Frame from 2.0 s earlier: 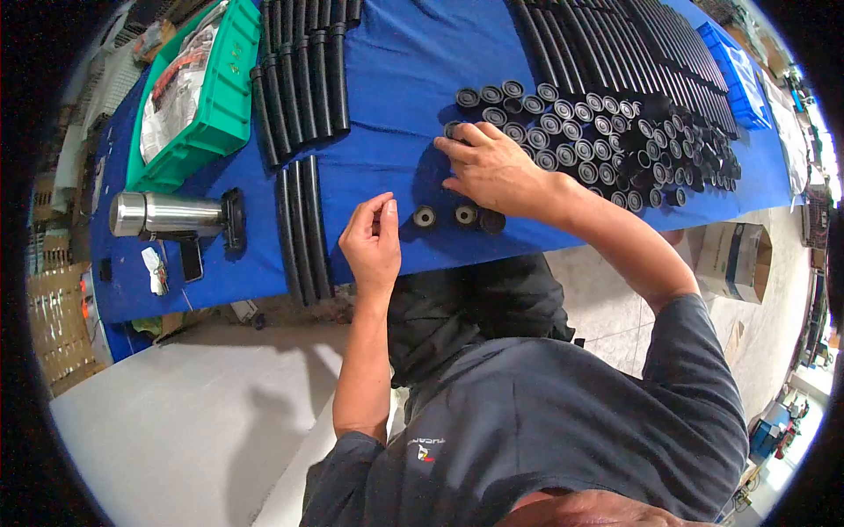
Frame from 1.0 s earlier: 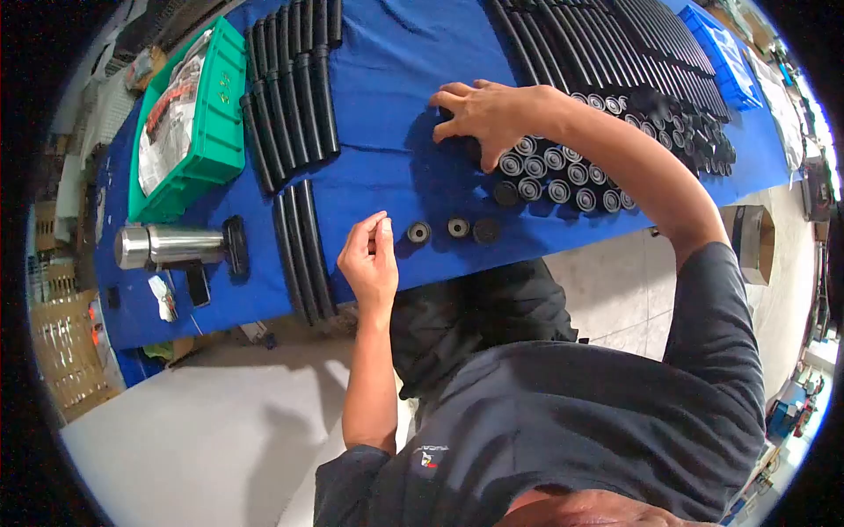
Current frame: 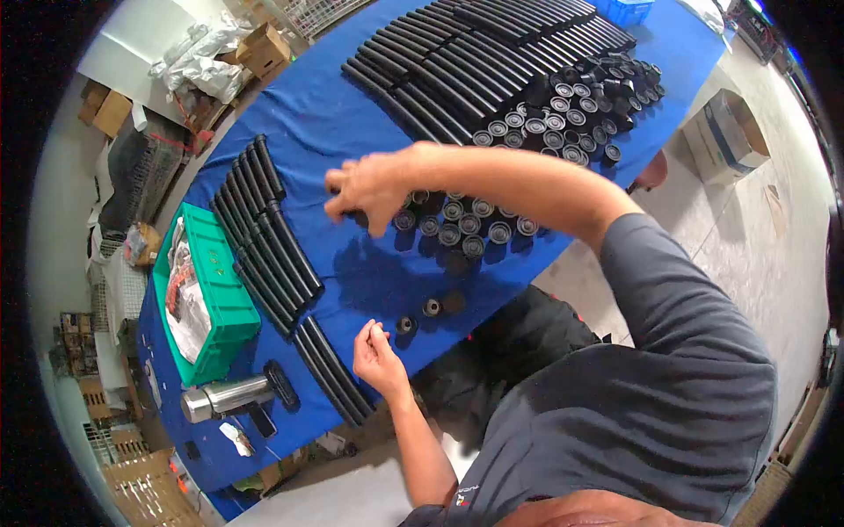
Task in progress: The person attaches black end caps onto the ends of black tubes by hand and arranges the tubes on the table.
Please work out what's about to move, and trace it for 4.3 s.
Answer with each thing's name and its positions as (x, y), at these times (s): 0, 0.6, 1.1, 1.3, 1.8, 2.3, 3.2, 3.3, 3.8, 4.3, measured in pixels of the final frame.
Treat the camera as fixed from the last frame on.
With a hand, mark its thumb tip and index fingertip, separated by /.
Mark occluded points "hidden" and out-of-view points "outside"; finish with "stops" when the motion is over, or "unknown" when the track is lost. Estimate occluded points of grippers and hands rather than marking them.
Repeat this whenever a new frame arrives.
black end cap: (343, 200) (502, 135) hidden hidden hidden hidden hidden hidden hidden hidden
black end cap: hidden (401, 201) (401, 201) (401, 201) (401, 201) (396, 197) (471, 166) (474, 165) hidden hidden
right hand: (378, 229)/(341, 219) (536, 158)/(495, 142) (536, 162)/(481, 133) (529, 164)/(486, 132) (433, 191)/(384, 200) (429, 205)/(394, 216) (492, 170)/(458, 170) (494, 170)/(462, 172) (502, 169)/(439, 173) (429, 238)/(394, 222)

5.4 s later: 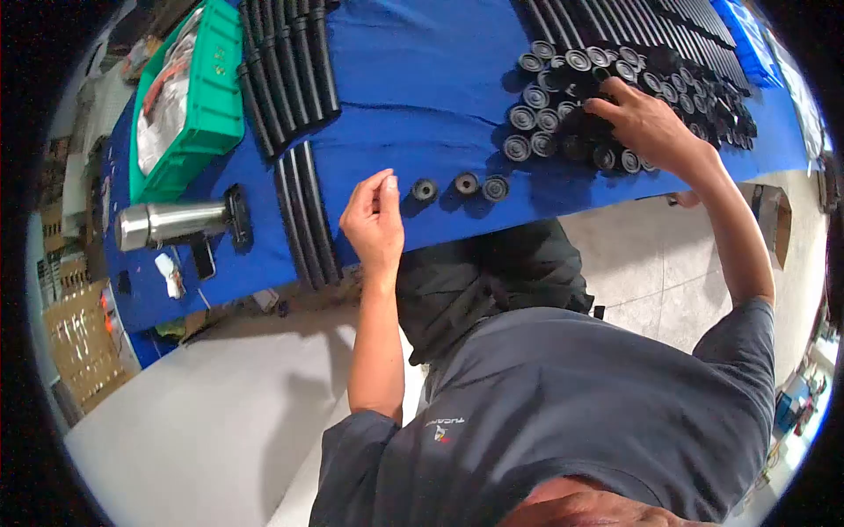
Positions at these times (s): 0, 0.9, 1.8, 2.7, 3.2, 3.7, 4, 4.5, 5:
black end cap: (494, 188) (494, 188) (494, 188) (494, 188) (494, 188) (494, 188) (494, 188) (494, 188) (478, 171)
black end cap: (423, 190) (423, 190) (423, 190) (423, 190) (423, 190) (423, 190) (423, 190) (423, 190) (414, 173)
black end cap: hidden hidden hidden hidden (690, 69) (671, 71) (672, 70) hidden hidden
left hand: (388, 180)/(386, 171) (387, 180)/(387, 173) (390, 179)/(389, 171) (389, 180)/(387, 171) (387, 179)/(386, 171) (388, 179)/(387, 171) (391, 177)/(390, 167) (395, 185)/(383, 168) (458, 192)/(460, 166)
right hand: (618, 124)/(588, 102) (520, 154)/(509, 146) (509, 147)/(500, 138) (688, 105)/(676, 68) (687, 82)/(679, 53) (678, 91)/(664, 54) (682, 89)/(669, 54) (592, 211)/(581, 159) (482, 187)/(481, 168)

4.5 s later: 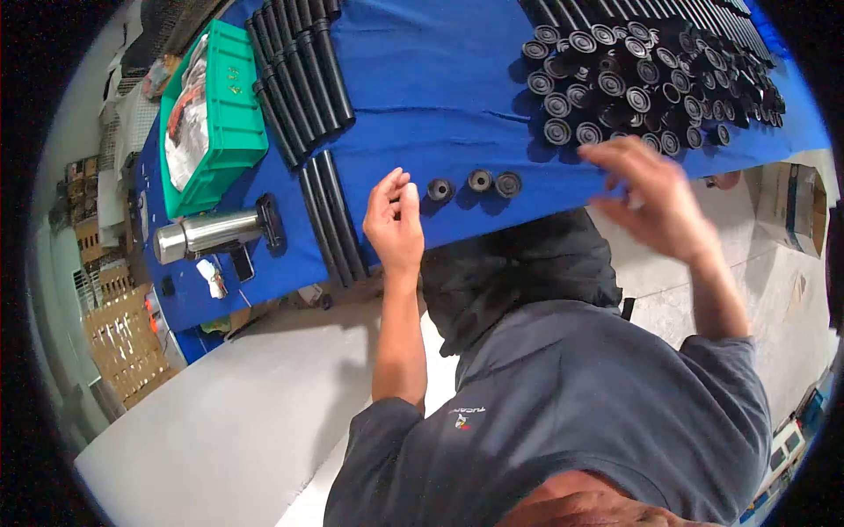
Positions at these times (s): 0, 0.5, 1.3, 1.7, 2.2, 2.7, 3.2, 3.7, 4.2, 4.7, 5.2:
black end cap: (508, 184) (490, 168) (460, 142) stops
black end cap: (439, 191) (429, 174) (412, 148) stops
black end cap: (480, 180) (480, 173) (437, 136) stops
black tube: (343, 215) (343, 215) (343, 215) (339, 211) (362, 201) (471, 280) (479, 288) (453, 274) (480, 293) (481, 301) (410, 226)
left hand: (410, 187)/(397, 171) (471, 190)/(469, 165) (420, 159)/(390, 127) (348, 220)/(328, 209) (375, 210)/(346, 184) (463, 297)/(461, 273) (487, 302)/(483, 281) (424, 275)/(422, 260) (494, 306)/(473, 279) (487, 317)/(478, 296) (437, 223)/(436, 196)
right hand: (602, 205)/(584, 152) (495, 183)/(491, 165) (464, 164)/(463, 111) (488, 208)/(484, 191) (493, 205)/(490, 191) (489, 290)/(454, 243) (504, 289)/(485, 269) (507, 287)/(483, 251) (496, 297)/(487, 277) (505, 299)/(496, 278) (478, 206)/(474, 221)

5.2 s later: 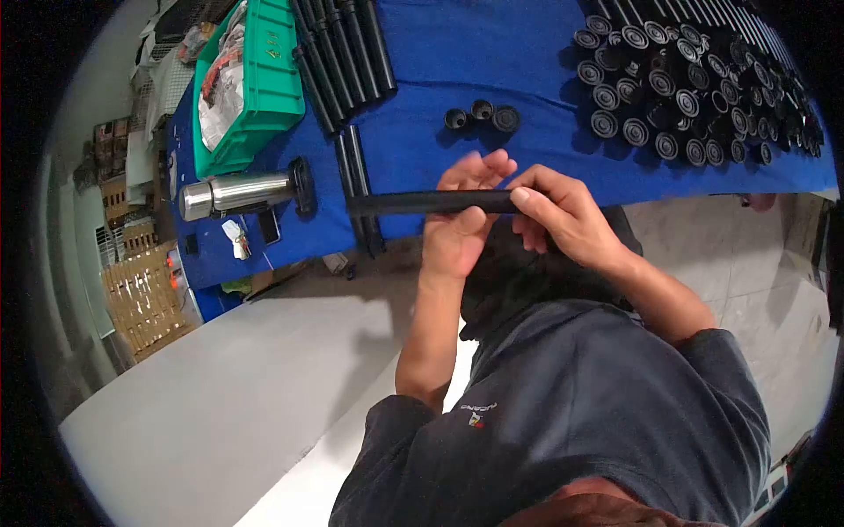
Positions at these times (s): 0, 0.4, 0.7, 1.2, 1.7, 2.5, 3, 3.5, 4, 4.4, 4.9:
black end cap: (505, 119) (505, 119) (533, 142) (549, 181) (550, 173) (571, 176) stops
black tube: (446, 202) (424, 180) (419, 180) (465, 175) (452, 171) (474, 175) (464, 176) stops
left hand: (474, 201)/(476, 173) (443, 188)/(453, 167) (452, 193)/(447, 162) (460, 184)/(459, 158) (484, 173)/(472, 154) (448, 180)/(447, 151) (447, 180)/(444, 162) stops
right hand: (518, 188)/(512, 204) (503, 141)/(513, 70) (534, 156)/(525, 111) (543, 195)/(531, 167) (540, 188)/(537, 156) (551, 191)/(550, 164) (544, 188)/(547, 159) (539, 195)/(539, 170) (540, 192)/(540, 172) (536, 197)/(535, 176) (540, 201)/(535, 167)

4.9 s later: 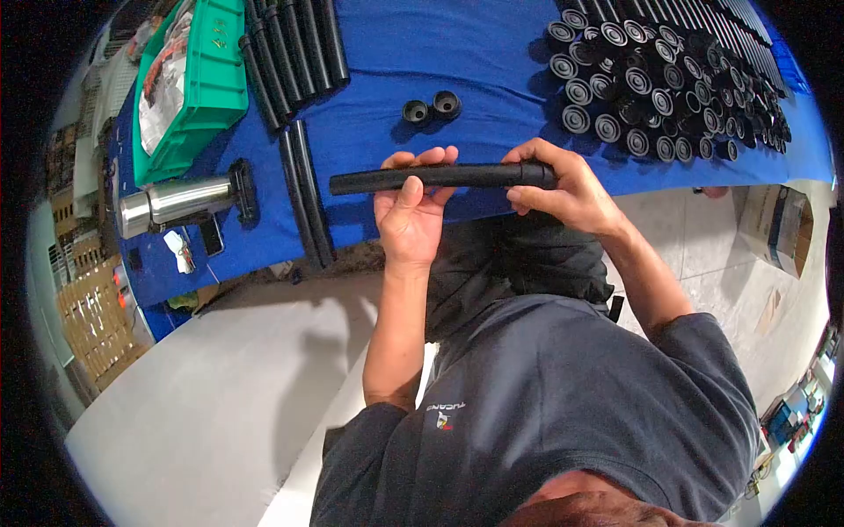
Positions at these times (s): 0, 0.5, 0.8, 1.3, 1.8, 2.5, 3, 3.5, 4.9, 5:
black end cap: (537, 174) (543, 178) (544, 177) (546, 183) (556, 190) (562, 193) (563, 190) (564, 187) (547, 178) (548, 181)
black tube: (433, 175) (437, 177) (431, 174) (434, 172) (438, 179) (443, 178) (446, 174) (447, 175) (433, 192) (431, 199)
left hand: (413, 180)/(404, 157) (415, 179)/(406, 155) (413, 181)/(409, 159) (415, 180)/(411, 154) (420, 186)/(410, 158) (420, 186)/(413, 156) (419, 177)/(418, 151) (413, 177)/(417, 151) (403, 206)/(387, 160) (446, 223)/(441, 172)
right hand: (510, 200)/(503, 164) (512, 195)/(506, 179) (509, 194)/(504, 174) (512, 198)/(512, 163) (512, 206)/(509, 176) (516, 220)/(511, 196) (509, 210)/(510, 170) (517, 209)/(512, 189) (512, 196)/(499, 168) (515, 201)/(502, 172)

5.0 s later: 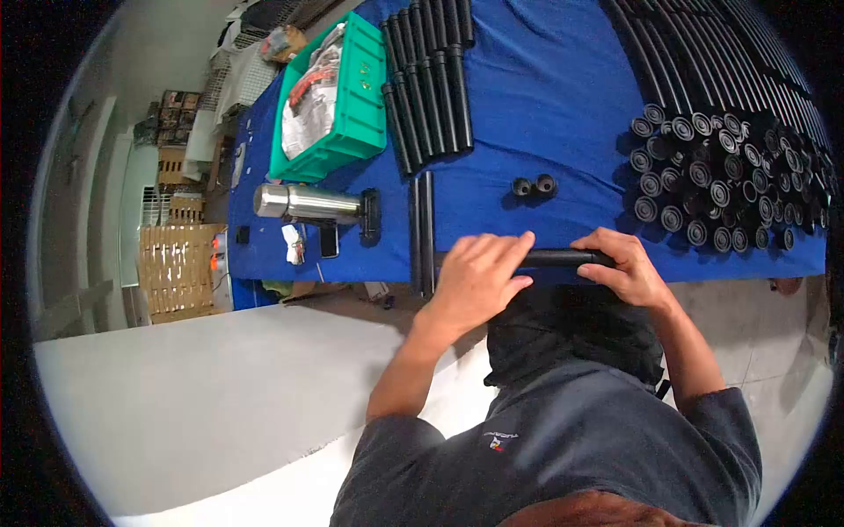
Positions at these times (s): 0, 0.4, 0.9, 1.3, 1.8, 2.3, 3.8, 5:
black end cap: (603, 258) (606, 265) (459, 29) (475, 42) (472, 46) stops
black tube: (520, 258) (522, 269) (461, 108) (482, 93) stops
black tube: (427, 233) (427, 233) (427, 233) hidden hidden hidden (453, 231) (546, 246)
left hand: (528, 280)/(531, 240) (523, 283)/(529, 255) (468, 114)/(452, 96) (489, 85)/(477, 57) (487, 86)/(476, 60) (492, 82)/(473, 63) (461, 224)/(441, 225) (410, 143)/(395, 129)
right hand: (583, 272)/(578, 248) (583, 278)/(577, 255) (585, 271)/(579, 220) (585, 264)/(577, 229) (586, 259)/(578, 233) (584, 256)/(576, 234) (588, 255)/(578, 234) (585, 266)/(581, 238)

